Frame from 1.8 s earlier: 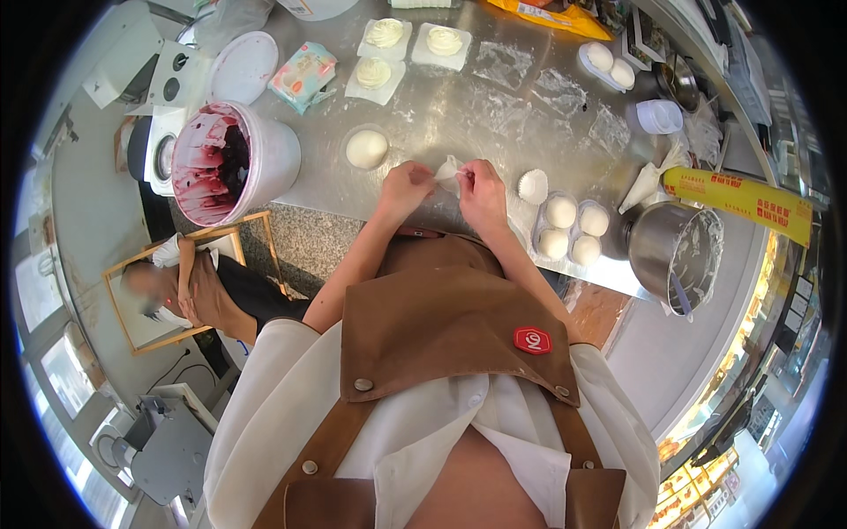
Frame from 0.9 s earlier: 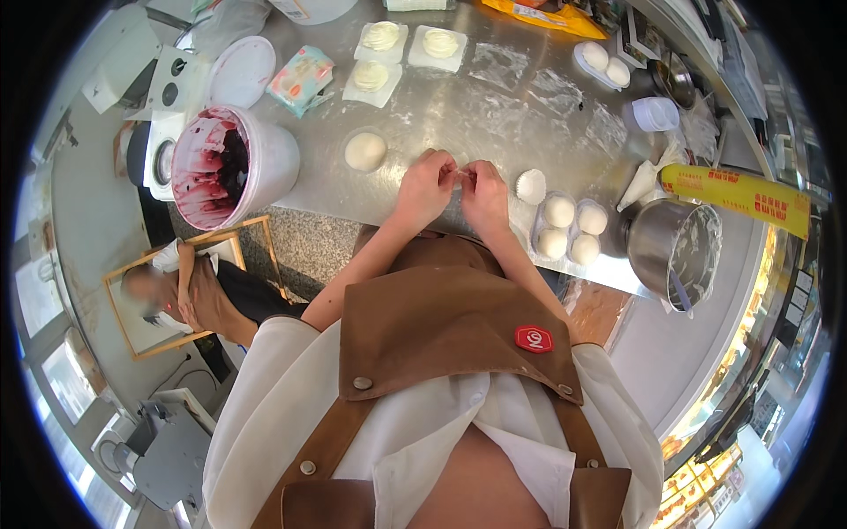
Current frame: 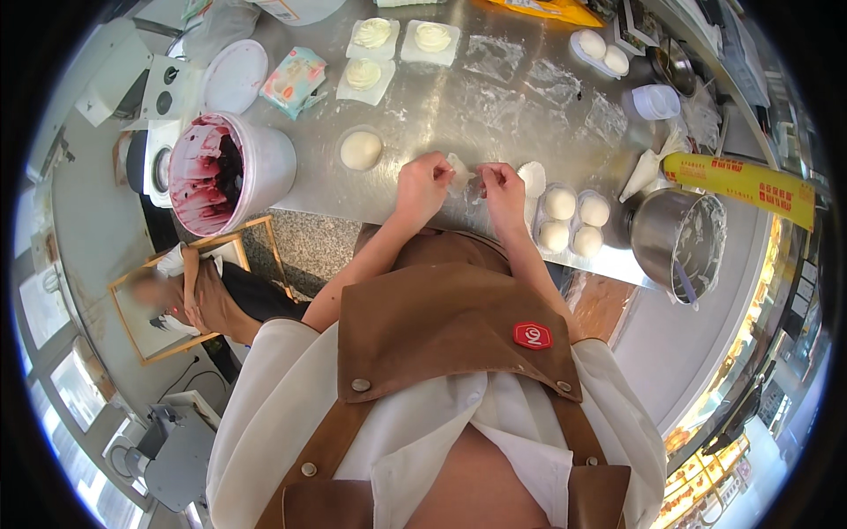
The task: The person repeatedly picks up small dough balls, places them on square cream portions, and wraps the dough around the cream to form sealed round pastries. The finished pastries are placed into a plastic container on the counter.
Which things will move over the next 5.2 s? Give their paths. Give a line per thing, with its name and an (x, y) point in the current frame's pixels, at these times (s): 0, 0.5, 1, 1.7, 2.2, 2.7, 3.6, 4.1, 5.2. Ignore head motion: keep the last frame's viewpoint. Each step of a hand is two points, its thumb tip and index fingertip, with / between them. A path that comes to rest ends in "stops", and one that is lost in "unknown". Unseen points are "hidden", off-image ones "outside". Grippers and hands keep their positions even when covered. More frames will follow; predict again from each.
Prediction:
white cream-filled mochi pastry: (458, 173) (456, 173) (455, 169) (456, 175) (461, 180) (455, 176) (446, 158) (452, 154) (453, 164)
left hand: (451, 173)/(445, 173) (439, 170)/(434, 169) (446, 173)/(446, 170) (445, 180)/(444, 179) (444, 190)/(443, 189) (450, 174)/(451, 165) (434, 147)/(430, 148) (441, 154)/(439, 153) (451, 165)/(447, 163)
right hand: (484, 170)/(480, 171) (490, 174)/(495, 174) (459, 173)/(453, 175) (470, 166)/(466, 170) (480, 157)/(482, 155) (462, 173)/(459, 173) (455, 176)/(450, 185) (451, 166)/(443, 176) (449, 176)/(457, 163)

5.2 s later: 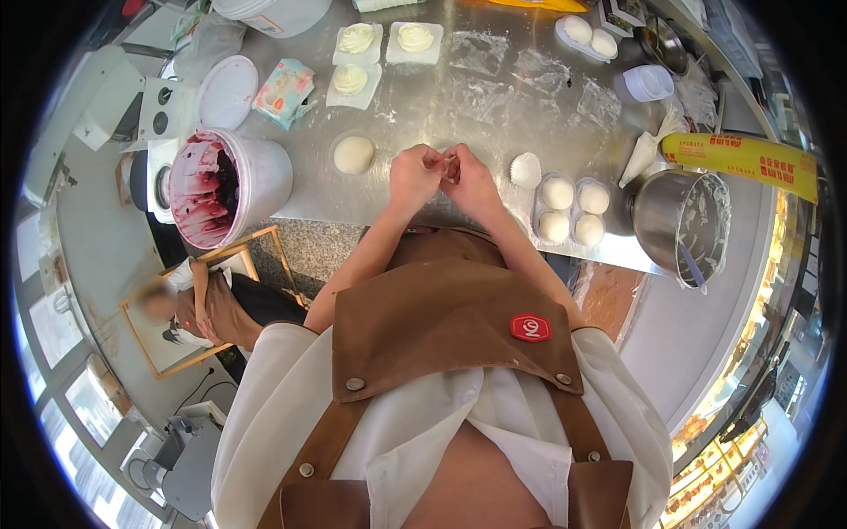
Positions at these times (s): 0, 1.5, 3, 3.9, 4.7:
white cream-filled mochi pastry: (446, 161) (450, 167) hidden (457, 170) (460, 170)
left hand: (444, 162)/(440, 161) (445, 163)/(445, 160) (452, 174)/(452, 167) (451, 170)/(447, 168) (455, 176)/(448, 170)
right hand: (443, 174)/(450, 160) (459, 163)/(463, 162) (462, 167)/(466, 164) (463, 177)/(467, 165) (465, 176)/(465, 175)

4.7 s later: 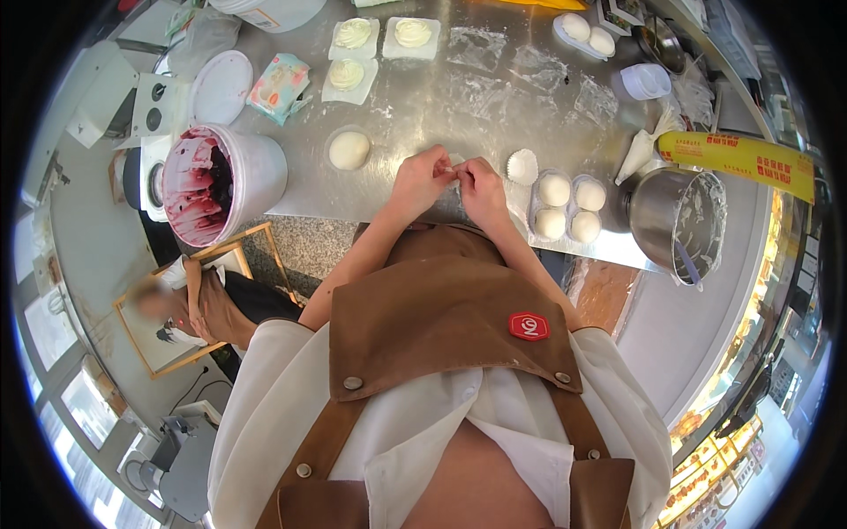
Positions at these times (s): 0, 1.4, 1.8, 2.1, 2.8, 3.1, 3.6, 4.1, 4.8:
white cream-filled mochi pastry: (457, 167) (454, 169) (454, 170) (454, 170) (482, 167) (472, 171) (521, 175) (535, 168) (512, 161)
white fluted paper liner: (523, 167) (516, 165) (510, 167) (535, 148) (538, 134) stops
small clear plastic cup: hidden (512, 171) (503, 168) (498, 163) stops
left hand: (451, 172)/(444, 166) (446, 169)/(442, 167) (445, 168)/(442, 167) (442, 168)/(442, 167) (463, 164)/(461, 162) (456, 164)/(459, 161) (481, 155)/(484, 158) (504, 150)/(497, 143) (494, 156)/(504, 161)
right hand: (461, 172)/(461, 171) (506, 169)/(521, 173) (515, 161)/(525, 174) (539, 148)/(545, 154) (496, 158)/(478, 149) (466, 181)/(473, 149) (526, 168)/(522, 156) (545, 163)/(534, 148) (501, 166)/(524, 144)

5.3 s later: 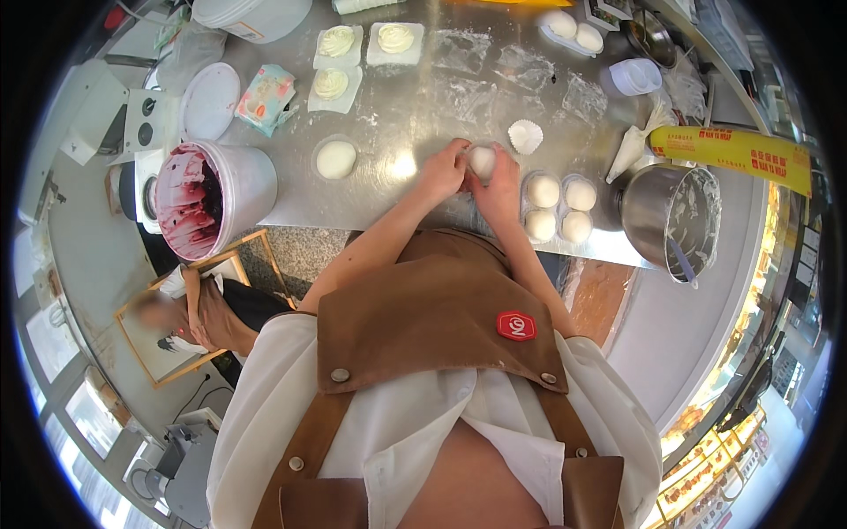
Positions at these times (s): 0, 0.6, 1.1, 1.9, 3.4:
square dough wrapper with cream: (396, 41) (396, 41) (396, 43) (452, 72) (445, 90)
left hand: (464, 157)/(467, 147) (445, 147)/(445, 143) (411, 137)/(412, 138) (418, 74)/(414, 66) (439, 99)/(441, 97)
right hand: (475, 172)/(495, 146) (488, 166)/(504, 143) (419, 67)/(431, 65) (486, 93)/(492, 94) (456, 103)/(457, 97)

